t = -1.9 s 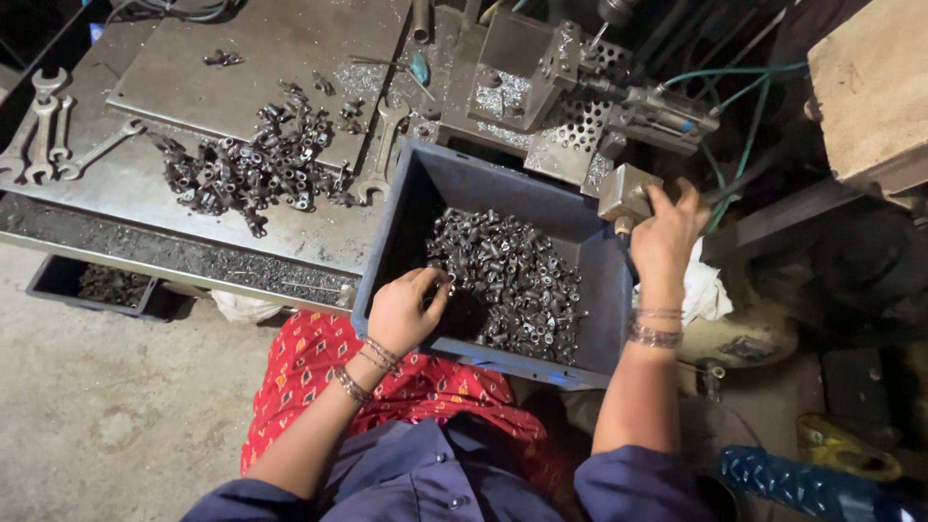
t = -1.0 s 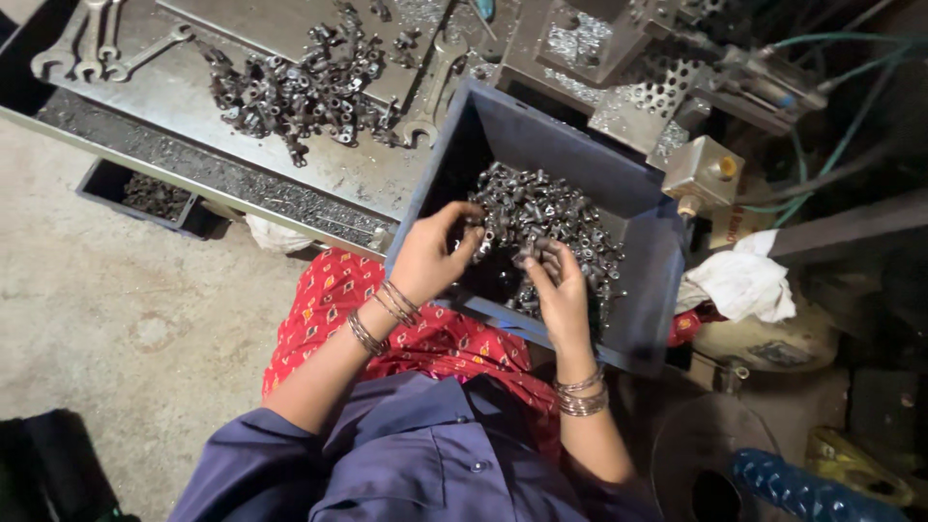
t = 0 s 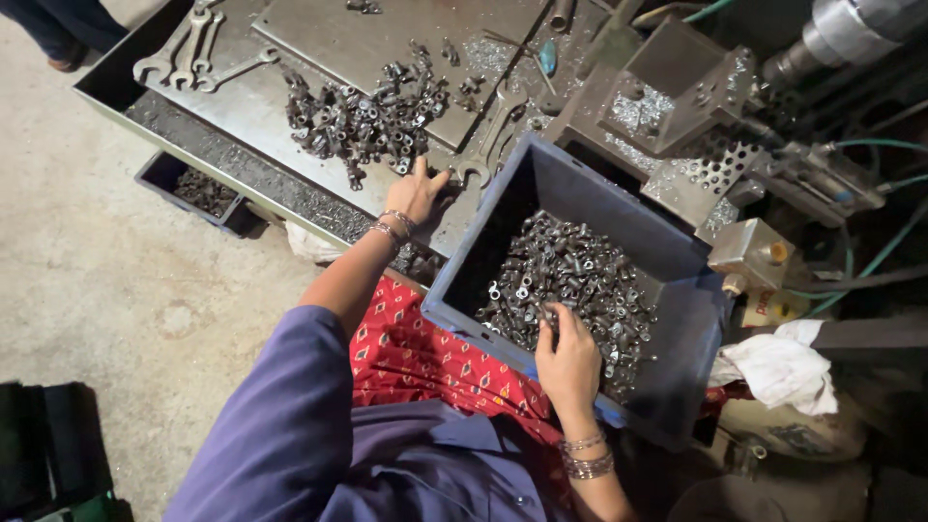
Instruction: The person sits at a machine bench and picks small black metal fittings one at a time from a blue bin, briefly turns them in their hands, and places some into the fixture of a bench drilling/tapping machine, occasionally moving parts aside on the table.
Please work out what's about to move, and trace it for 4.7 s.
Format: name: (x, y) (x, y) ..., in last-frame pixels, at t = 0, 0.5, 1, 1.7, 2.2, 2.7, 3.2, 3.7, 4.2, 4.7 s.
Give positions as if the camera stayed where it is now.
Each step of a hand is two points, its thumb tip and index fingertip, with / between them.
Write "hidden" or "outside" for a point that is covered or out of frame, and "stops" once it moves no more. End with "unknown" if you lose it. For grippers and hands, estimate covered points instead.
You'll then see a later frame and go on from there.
few small black metal fittings: (548, 315) (548, 315) (547, 314) (546, 313) (547, 317) (538, 315) (657, 228) (690, 150) hidden hidden
handful of black metal fittings: (444, 188) (441, 189) (439, 186) (407, 173) (453, 187) (416, 200) (505, 285) stops
left hand: (445, 189)/(449, 172) (445, 189)/(441, 170) (445, 191)/(432, 170) (406, 145)/(424, 149) (455, 189)/(461, 172) (407, 173)/(425, 158) (492, 305)/(511, 280) stops
right hand: (545, 321)/(552, 306) (544, 320)/(550, 305) (543, 319)/(550, 304) (543, 321)/(550, 305) (543, 321)/(549, 306) (536, 321)/(540, 306) (685, 213)/(669, 219) (737, 101)/(709, 122) (673, 186)/(661, 199) (740, 102)/(728, 111)

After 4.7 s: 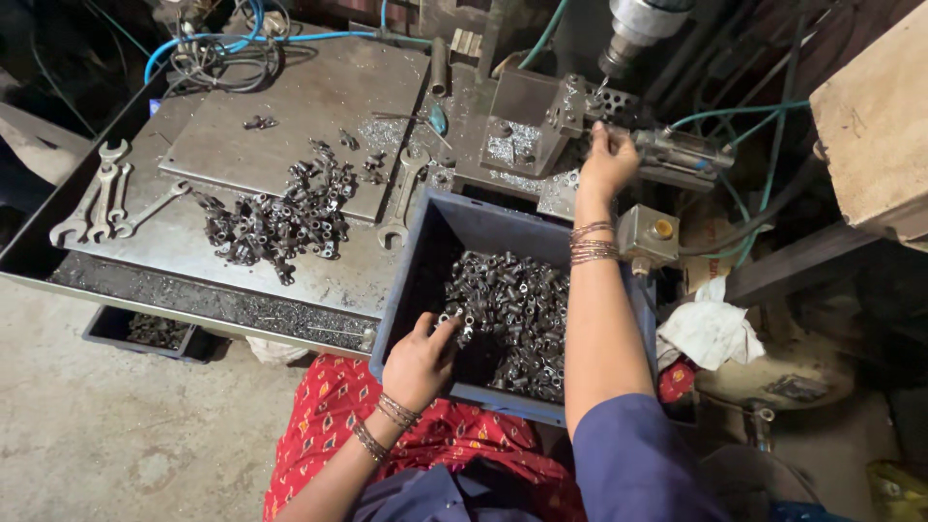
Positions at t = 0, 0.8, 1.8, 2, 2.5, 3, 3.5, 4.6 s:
small cluster of black metal fittings: hidden hidden hidden (525, 319) (496, 349) stops
left hand: (450, 347)/(455, 320) (450, 350)/(458, 315) (460, 347)/(459, 314) (450, 339)/(450, 310) (450, 332)/(444, 308) (462, 341)/(442, 324) (466, 335)/(448, 336) (458, 329)/(441, 336)
right hand: (605, 111)/(600, 121) (652, 257)/(661, 230) (490, 320)/(489, 322) (554, 297)/(541, 301) (486, 358)/(490, 345) stops

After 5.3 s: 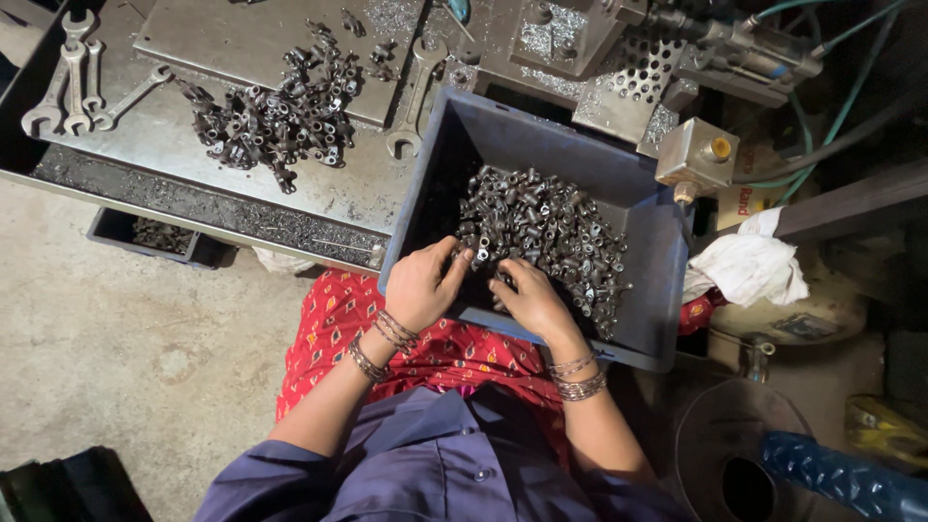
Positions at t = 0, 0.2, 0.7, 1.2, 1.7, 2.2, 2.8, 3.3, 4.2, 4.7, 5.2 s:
handful of black metal fittings: (471, 254) (470, 252) (471, 249) (473, 249) (473, 246) (470, 252) (470, 246) (470, 250) (472, 248) (474, 273) (490, 286)
small cluster of black metal fittings: (502, 276) (508, 255) (638, 53) (634, 57) (680, 68) (652, 92) (645, 43) hidden hidden hidden hidden
left hand: (469, 254)/(456, 255) (470, 255)/(454, 258) (472, 249)/(454, 254) (473, 251)/(460, 253) (478, 251)/(463, 252) (472, 257)/(459, 257) (470, 253)/(453, 258) (468, 253)/(452, 256) (463, 243)/(459, 249) (459, 232)/(500, 239) (462, 238)/(517, 240)
right hand: (492, 283)/(497, 268) (502, 260)/(499, 257) (670, 4)/(649, 18) outside/(649, 18) (712, 48)/(692, 62) (641, 97)/(659, 67) outside/(656, 11) (688, 132)/(694, 118) (709, 195)/(712, 152) (513, 284)/(510, 265) (483, 300)/(497, 279)

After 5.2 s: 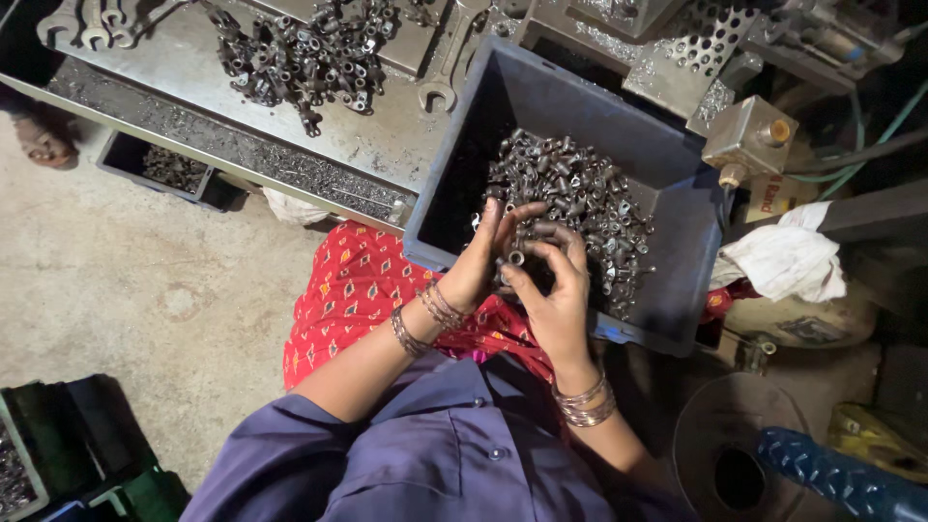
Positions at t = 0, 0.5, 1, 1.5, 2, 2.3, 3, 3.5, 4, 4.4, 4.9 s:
handful of black metal fittings: (512, 254) (556, 268) (572, 269) (570, 271) (560, 278) (550, 277) (546, 262) (546, 254) (664, 42) hidden hidden
handful of black metal fittings: hidden hidden (356, 97) (350, 100) (400, 37) (409, 25) (384, 119) (496, 216) (488, 208) stops
left hand: (489, 202)/(543, 210) (507, 207)/(552, 227) (362, 93)/(361, 82) (353, 108)/(359, 98) (431, 15)/(420, 17) (409, 27)/(420, 11) (382, 101)/(377, 80) (483, 221)/(491, 195) (481, 213)/(481, 192) (478, 215)/(481, 190) (480, 222)/(479, 202)
right hand: (505, 267)/(521, 248) (531, 261)/(569, 245) (546, 266)/(570, 260) (545, 267)/(569, 263) (538, 270)/(561, 264) (529, 269)/(552, 266) (528, 258)/(551, 251) (530, 252)/(543, 246) outside/(676, 4) outside (675, 75)/(668, 88)

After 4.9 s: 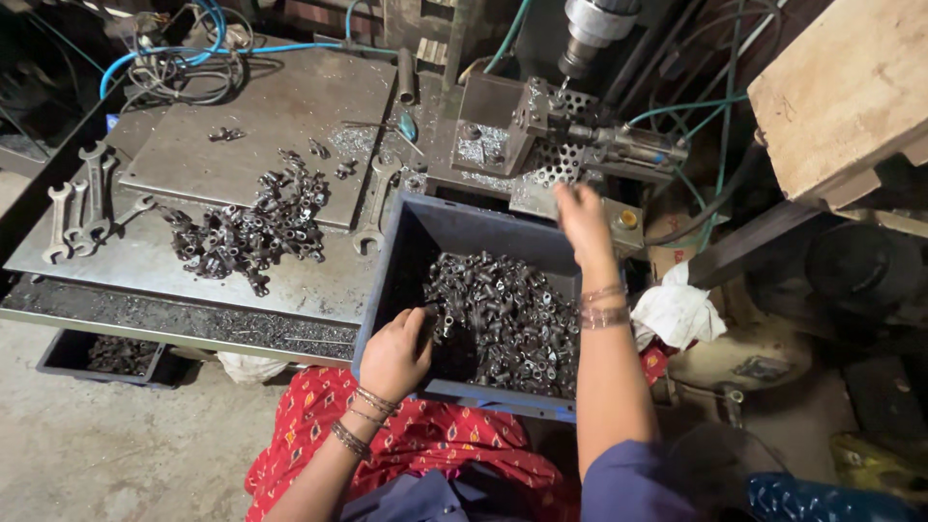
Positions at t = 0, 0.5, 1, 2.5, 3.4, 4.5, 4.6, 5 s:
right hand: (558, 187)/(557, 196) (569, 113)/(568, 118) (575, 157)/(587, 138) (444, 335)/(449, 318) (462, 324)/(461, 326) (447, 349)/(456, 354) stops

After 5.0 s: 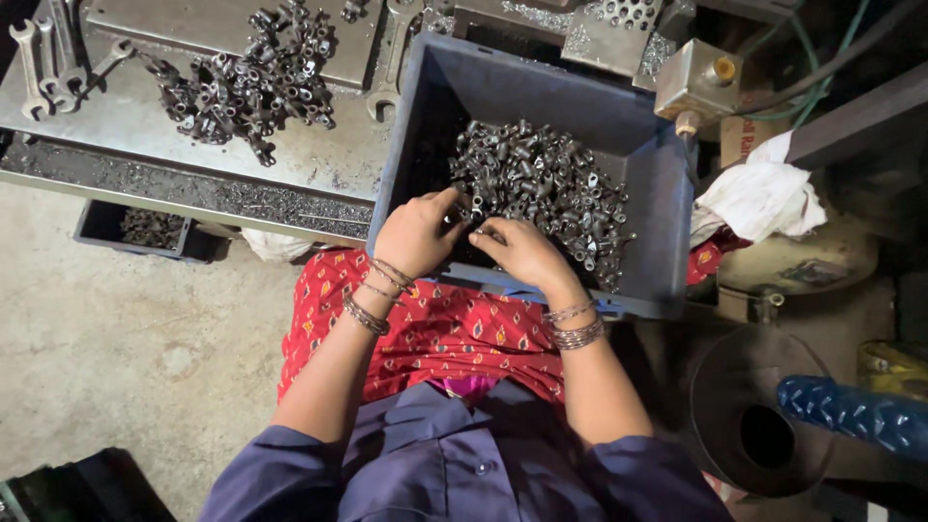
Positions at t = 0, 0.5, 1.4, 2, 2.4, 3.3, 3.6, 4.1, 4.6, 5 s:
handful of black metal fittings: (470, 212) (468, 209) (563, 134) (624, 9) (620, 35) outside hidden hidden hidden hidden
left hand: (464, 224)/(457, 203) (461, 207)/(457, 194) (424, 103)/(389, 85) (434, 106)/(397, 94) (434, 106)/(400, 93) (430, 108)/(395, 97) (431, 109)/(397, 97) (430, 105)/(397, 95) (433, 88)/(395, 80) (429, 101)/(447, 122)
right hand: (472, 239)/(486, 243) (476, 239)/(490, 244) (590, 94)/(571, 114) outside (625, 2)/(626, 17) outside outside (709, 40)/(716, 13) (708, 107)/(707, 81) (641, 150)/(632, 115)

